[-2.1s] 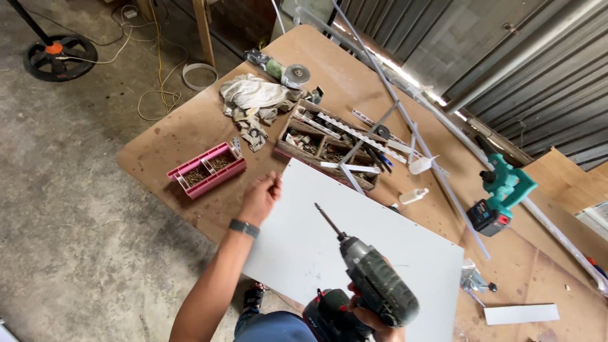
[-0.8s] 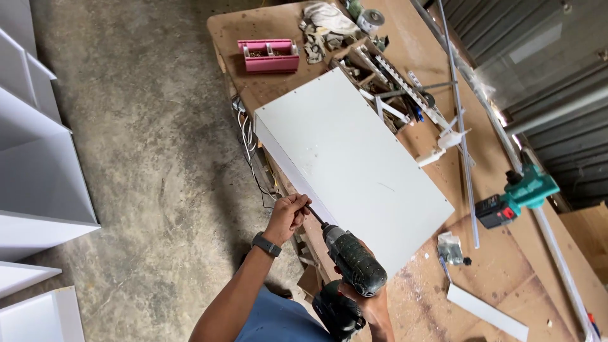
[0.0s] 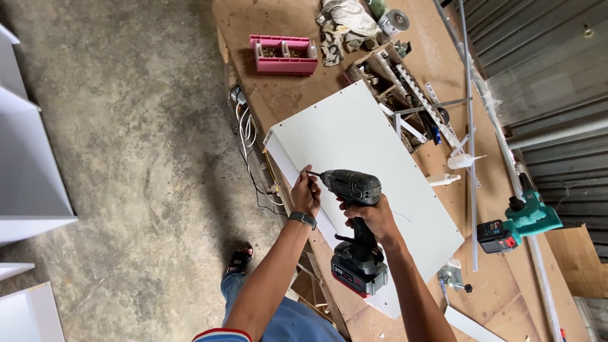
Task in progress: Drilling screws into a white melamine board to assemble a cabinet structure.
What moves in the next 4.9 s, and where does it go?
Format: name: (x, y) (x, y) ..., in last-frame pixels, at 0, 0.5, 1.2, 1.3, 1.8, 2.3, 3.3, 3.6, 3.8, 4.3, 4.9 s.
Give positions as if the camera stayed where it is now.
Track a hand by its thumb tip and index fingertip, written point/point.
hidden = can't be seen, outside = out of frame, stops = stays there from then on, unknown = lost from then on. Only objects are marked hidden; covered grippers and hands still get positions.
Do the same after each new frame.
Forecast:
black cordless drill: (355, 204) (352, 173) (346, 162) (349, 161) (350, 158) (353, 161) (387, 295) (388, 317) (391, 307) (393, 268) (391, 243)
small screw: hidden hidden hidden hidden hidden hidden (328, 226) (331, 247) (338, 240) (336, 218) (333, 220)
left hand: (302, 172)/(310, 167) (305, 170)/(311, 167) (296, 186)/(302, 179) (290, 190)/(298, 186) (285, 188)/(290, 189) (286, 188)/(290, 184) (323, 219)/(326, 227) (332, 247)/(335, 254) (334, 242)/(343, 243) (337, 222)/(341, 219) (329, 224)/(335, 221)
right hand: (347, 214)/(342, 199) (344, 183)/(344, 169) (347, 176)/(342, 163) (347, 174)/(339, 164) (349, 172)/(344, 161) (363, 173)/(352, 164) (378, 318)/(377, 286) (379, 335)/(384, 304) (382, 321)/(384, 286) (386, 281)/(381, 255) (384, 257)/(378, 238)

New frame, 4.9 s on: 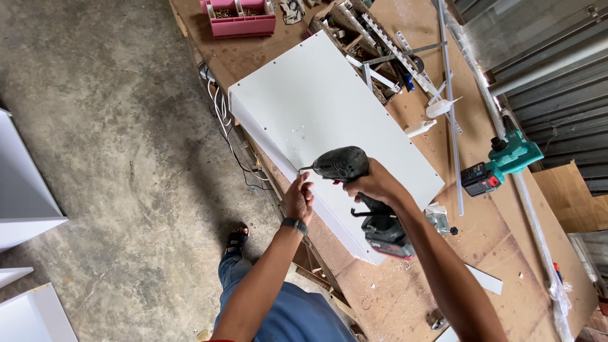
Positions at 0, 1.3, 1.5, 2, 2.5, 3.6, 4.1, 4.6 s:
black cordless drill: (353, 179) (344, 163) (343, 164) (382, 225) (393, 290) (390, 267) (393, 246) (389, 220)
small screw: hidden hidden hidden hidden (333, 220) (338, 210) (337, 205) (340, 212)
left hand: (298, 175)/(306, 172) (281, 200)/(284, 198) (280, 197)/(284, 195) (288, 188)/(297, 187) (330, 217)/(337, 223) (340, 214)/(344, 207) (339, 210)/(344, 204) (333, 216)/(338, 217)
right hand: (347, 193)/(341, 177) (355, 181)/(341, 172) (348, 181)/(336, 160) (368, 244)/(371, 203) (380, 312)/(387, 278) (380, 279)/(379, 255) (388, 261)/(384, 237) (391, 238)/(381, 215)

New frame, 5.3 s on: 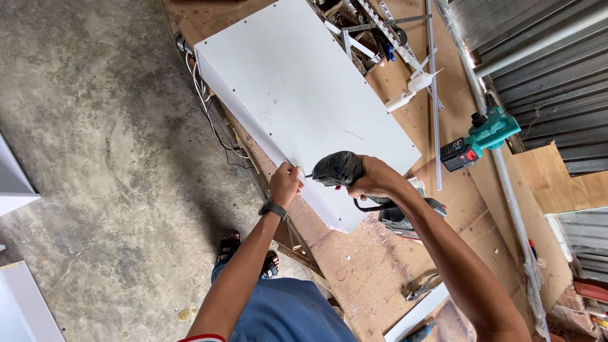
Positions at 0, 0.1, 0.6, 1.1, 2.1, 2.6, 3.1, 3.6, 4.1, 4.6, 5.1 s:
black cordless drill: (348, 177) (348, 177) (378, 185) (384, 294) (384, 296) (393, 274) (408, 258) (419, 234) (414, 220) (420, 218) (413, 237)
small screw: hidden hidden hidden hidden (359, 215) (366, 216) (363, 210) (375, 208) (372, 206) (367, 201) (360, 220)
left hand: (299, 166)/(298, 172) (301, 166)/(299, 173) (292, 169)/(291, 180) (321, 211)/(324, 211) (358, 209)/(359, 212) (365, 214)/(368, 213) (364, 213)/(364, 213) (344, 225)/(344, 234) (345, 226)/(342, 236) (363, 202)/(359, 203) (349, 219)/(349, 220)
right hand: (353, 197)/(348, 174) (356, 196)/(343, 172) (388, 214)/(372, 179) (367, 311)/(376, 286) (364, 308)/(371, 290) (380, 282)/(388, 262) (397, 268)/(398, 249) (412, 246)/(409, 231) (412, 236)/(409, 225) (415, 239)/(412, 223) (410, 256)/(403, 236)

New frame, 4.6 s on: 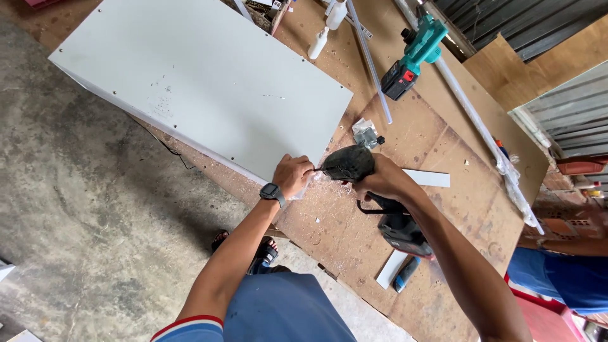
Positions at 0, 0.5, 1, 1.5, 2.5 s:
black cordless drill: (361, 173) (358, 195) (350, 193) (349, 194) (343, 192)
small screw: (312, 171) (310, 193) (304, 192) stops
left hand: (314, 171)/(310, 173) (306, 192)/(306, 193) (303, 200)/(308, 185) (300, 205)/(306, 184) (305, 204)/(303, 184)
right hand: (361, 196)/(355, 180) (358, 216)/(349, 197) (352, 211)/(348, 198) (351, 213)/(344, 193) (349, 213)/(337, 186)

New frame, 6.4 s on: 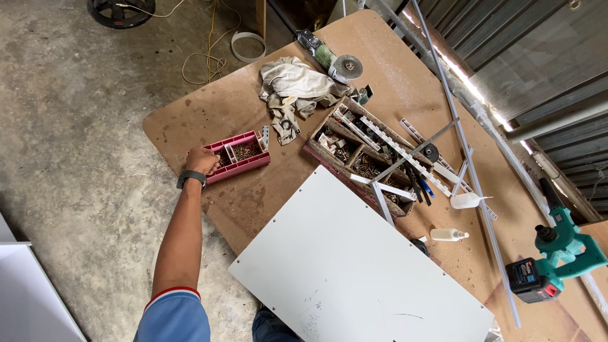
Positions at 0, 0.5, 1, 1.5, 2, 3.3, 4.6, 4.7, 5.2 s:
small screw: hidden (274, 162) (392, 319) outside outside (463, 307) (487, 319) stops
left hand: (216, 155)/(214, 156) (271, 161)/(277, 161) (415, 323)/(418, 338) outside outside (471, 313)/(476, 314) (445, 303)/(453, 298) (434, 303)/(442, 298) (432, 319)/(431, 322)

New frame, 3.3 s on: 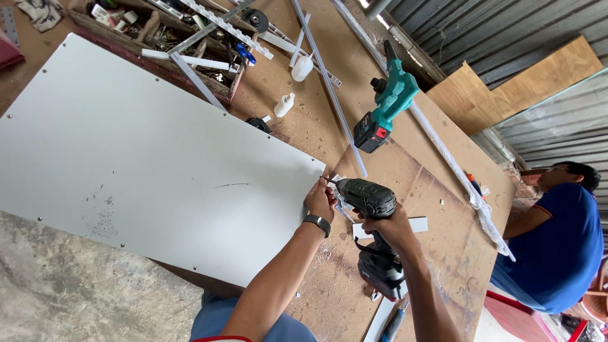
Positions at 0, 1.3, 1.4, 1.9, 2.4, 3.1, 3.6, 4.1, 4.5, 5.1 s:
black cordless drill: (371, 209) (363, 169) (364, 168) (366, 165) (359, 166) (368, 279) (363, 286) (351, 249) (352, 227) (344, 216)
small screw: (325, 179) (318, 172) (317, 170) (318, 169) (317, 174) (308, 172) (308, 172) (308, 172) (308, 172) hidden
small screw: hidden hidden hidden hidden hidden (287, 222) (300, 227) (302, 197) (300, 210) hidden
left hand: (323, 178)/(327, 178) (287, 174)/(294, 167) (275, 177)/(281, 169) (259, 187)/(263, 192) (286, 217)/(284, 216) (279, 216)/(286, 221) (295, 220)/(299, 224) (304, 202)/(304, 196) (299, 210)/(302, 205) (335, 214)/(340, 199)
right hand: (365, 226)/(366, 207) (368, 186)/(360, 173) (367, 185)/(359, 172) (368, 187)/(360, 173) (367, 186)/(359, 173) (365, 306)/(358, 275) (355, 311)/(354, 281) (344, 267)/(340, 246) (351, 246)/(344, 225) (350, 233)/(344, 220)

